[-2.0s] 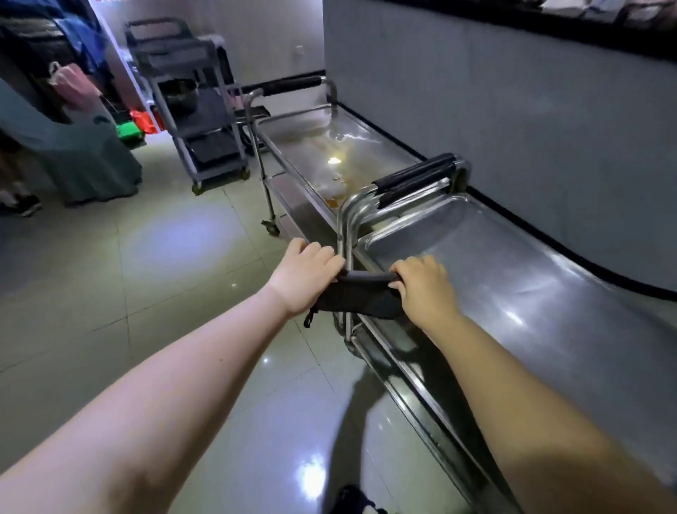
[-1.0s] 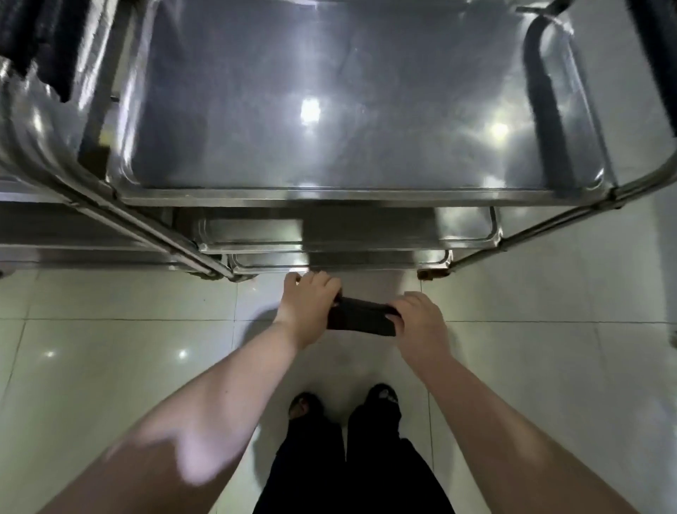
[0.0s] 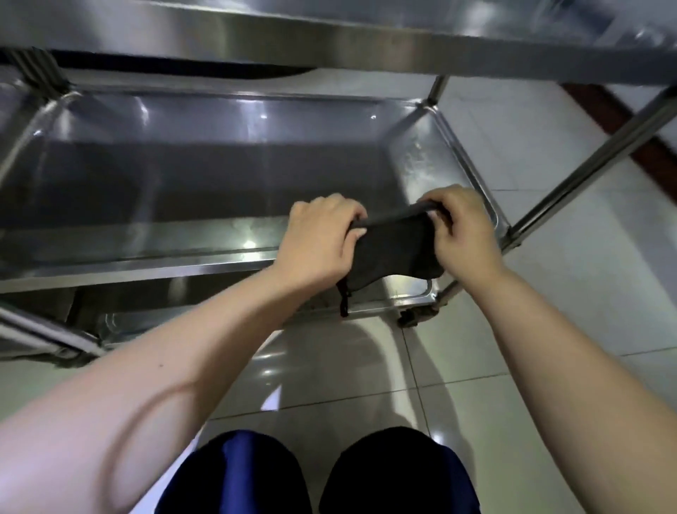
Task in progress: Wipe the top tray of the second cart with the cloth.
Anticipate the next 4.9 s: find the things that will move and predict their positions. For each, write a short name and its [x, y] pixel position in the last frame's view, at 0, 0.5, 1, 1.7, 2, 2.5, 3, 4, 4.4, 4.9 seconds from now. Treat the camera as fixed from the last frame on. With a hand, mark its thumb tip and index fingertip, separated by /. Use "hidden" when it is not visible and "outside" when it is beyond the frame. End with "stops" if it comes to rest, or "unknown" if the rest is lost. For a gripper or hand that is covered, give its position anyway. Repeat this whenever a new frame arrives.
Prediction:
black cloth with yellow stripe: [391, 248] [392, 212] [386, 216] [450, 206] [412, 200] [403, 212] [397, 176] [441, 187] [429, 169] [458, 200]
left hand: [358, 226]/[360, 218] [362, 224]/[368, 216] [328, 196]/[324, 172] [343, 192]/[344, 173] [342, 191]/[342, 171] [342, 190]/[332, 168] [342, 188]/[335, 166] [346, 188]/[338, 166] stops
right hand: [433, 215]/[422, 206] [429, 238]/[417, 226] [355, 214]/[365, 190] [416, 202]/[427, 180] [385, 202]/[391, 178] [370, 218]/[376, 189] [365, 174]/[374, 152] [411, 187]/[418, 164] [401, 169]/[408, 149] [430, 204]/[433, 181]

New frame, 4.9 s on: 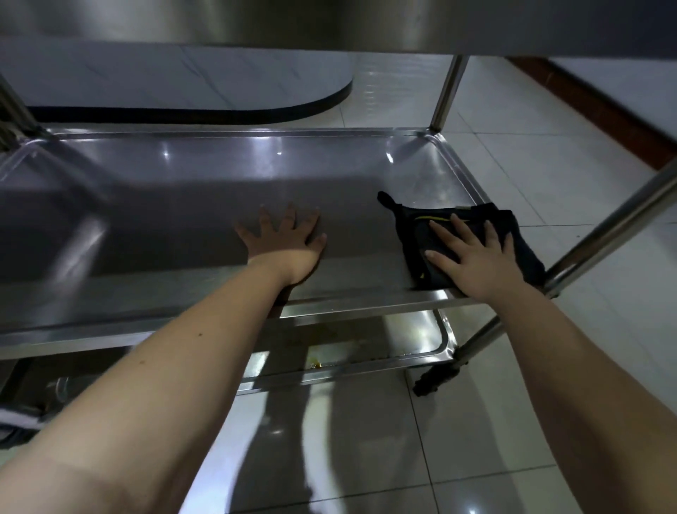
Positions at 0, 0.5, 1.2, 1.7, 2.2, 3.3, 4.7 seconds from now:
black cloth with yellow stripe: [465, 248] [462, 250] [316, 259] [261, 224] [226, 281] [165, 218] [92, 214]
left hand: [324, 234]/[316, 208] [255, 253]/[255, 225] [305, 246]/[304, 212] [306, 222]/[291, 192] [274, 285]/[268, 245] [209, 219]/[201, 187] [136, 213]/[133, 185]
right hand: [428, 253]/[433, 224] [423, 254]/[428, 225] [353, 230]/[361, 210] [340, 251]/[351, 223] [332, 247]/[349, 221] [241, 245]/[257, 218] [160, 246]/[173, 214]

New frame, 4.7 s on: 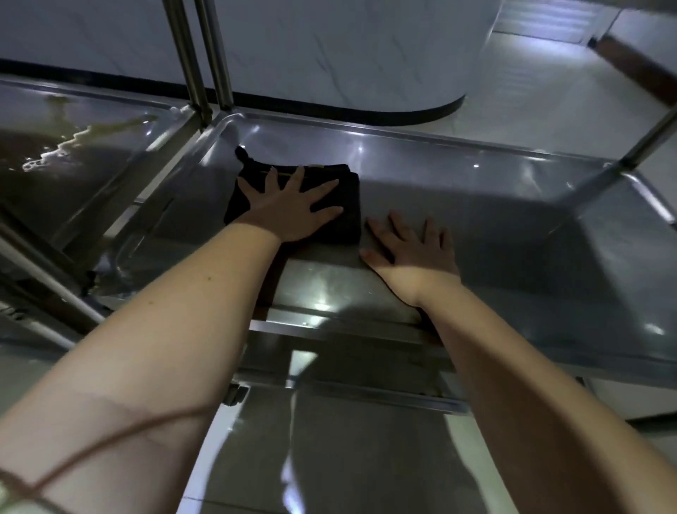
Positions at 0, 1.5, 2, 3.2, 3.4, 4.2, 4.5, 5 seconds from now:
black cloth with yellow stripe: [295, 202] [211, 234] [205, 268] [478, 288] [615, 304] [498, 301] [656, 309] [565, 308]
left hand: [340, 209]/[333, 179] [259, 245]/[253, 204] [261, 277]/[250, 233] [379, 281]/[367, 252] [389, 291]/[374, 251] [423, 271]/[427, 237] [445, 285]/[431, 250] [478, 277]/[466, 247]
right hand: [362, 248]/[370, 215] [332, 254]/[344, 220] [422, 284]/[426, 248] [428, 307]/[422, 269] [558, 311]/[555, 277] [450, 309]/[452, 268] [614, 307]/[617, 273] [516, 310]/[516, 268]

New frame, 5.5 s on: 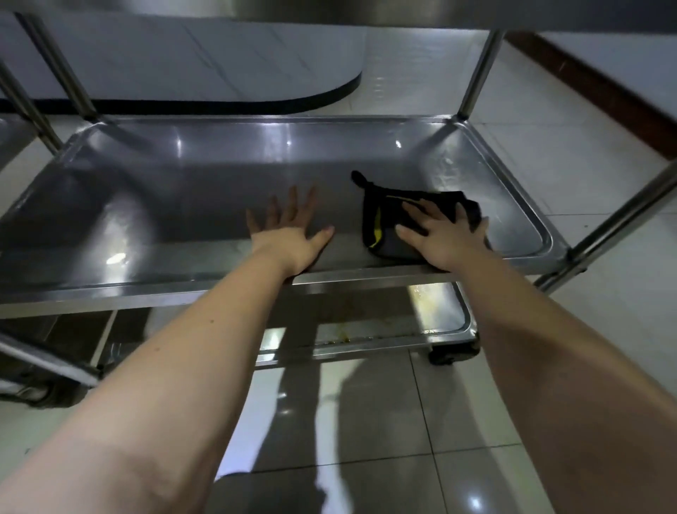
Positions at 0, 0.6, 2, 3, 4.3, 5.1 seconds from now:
black cloth with yellow stripe: [422, 225] [400, 235] [390, 254] [378, 240] [374, 336] [380, 329]
left hand: [330, 224]/[316, 188] [292, 233]/[289, 207] [388, 302]/[381, 257] [330, 194]/[361, 162] [349, 354]/[358, 344] [327, 317]/[326, 294]
right hand: [398, 228]/[407, 203] [362, 238]/[377, 210] [414, 295]/[395, 271] [444, 190]/[435, 180] [403, 345]/[396, 335] [352, 330]/[362, 303]

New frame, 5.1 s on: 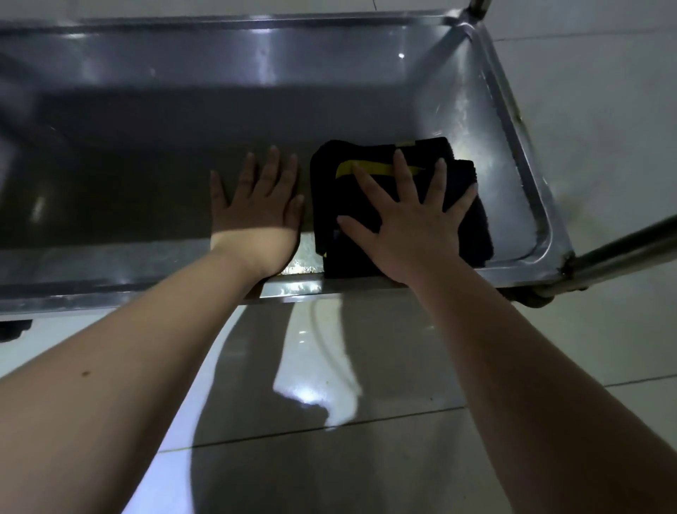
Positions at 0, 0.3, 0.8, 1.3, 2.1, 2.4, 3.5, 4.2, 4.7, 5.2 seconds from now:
black cloth with yellow stripe: [400, 209] [391, 136] [458, 149] [389, 203] [461, 154] [462, 184] [342, 202] [336, 140] [455, 174] [489, 179]
left hand: [293, 194]/[289, 150] [303, 188]/[301, 146] [307, 184]/[303, 140] [302, 187]/[300, 146] [319, 180]/[318, 139] [314, 179]/[314, 139] [248, 179]/[250, 140] [247, 179]/[244, 136] [248, 178]/[245, 136] [381, 155]/[380, 115]
right hand: [343, 214]/[361, 161] [338, 141]/[357, 101] [410, 157]/[424, 117] [335, 219]/[350, 168] [409, 162]/[425, 124] [406, 196]/[423, 151] [285, 215]/[305, 162] [285, 147]/[304, 106] [408, 185]/[425, 143] [437, 186]/[454, 140]

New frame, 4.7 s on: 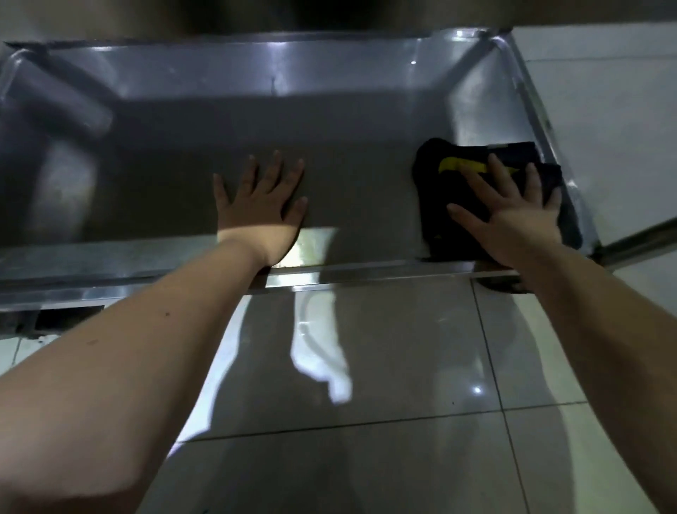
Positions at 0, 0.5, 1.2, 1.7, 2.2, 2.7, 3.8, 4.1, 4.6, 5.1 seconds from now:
black cloth with yellow stripe: [493, 201] [524, 208] [493, 122] [516, 214] [514, 216] [395, 211] [282, 231] [276, 183] [265, 227] [259, 155]
left hand: [301, 196]/[299, 157] [424, 179]/[423, 142] [418, 177]/[421, 142] [415, 179]/[419, 146] [282, 209]/[288, 172] [245, 221]/[246, 179] [177, 207]/[173, 167] [189, 211]/[183, 168] [186, 209]/[184, 168] [186, 211]/[174, 166]
right hand: [449, 210]/[464, 170] [476, 212]/[492, 169] [457, 128]/[466, 95] [467, 221]/[486, 179] [463, 222]/[482, 179] [349, 220]/[367, 175] [235, 248]/[251, 200] [229, 194]/[250, 153] [223, 248]/[238, 201] [217, 165]/[239, 131]

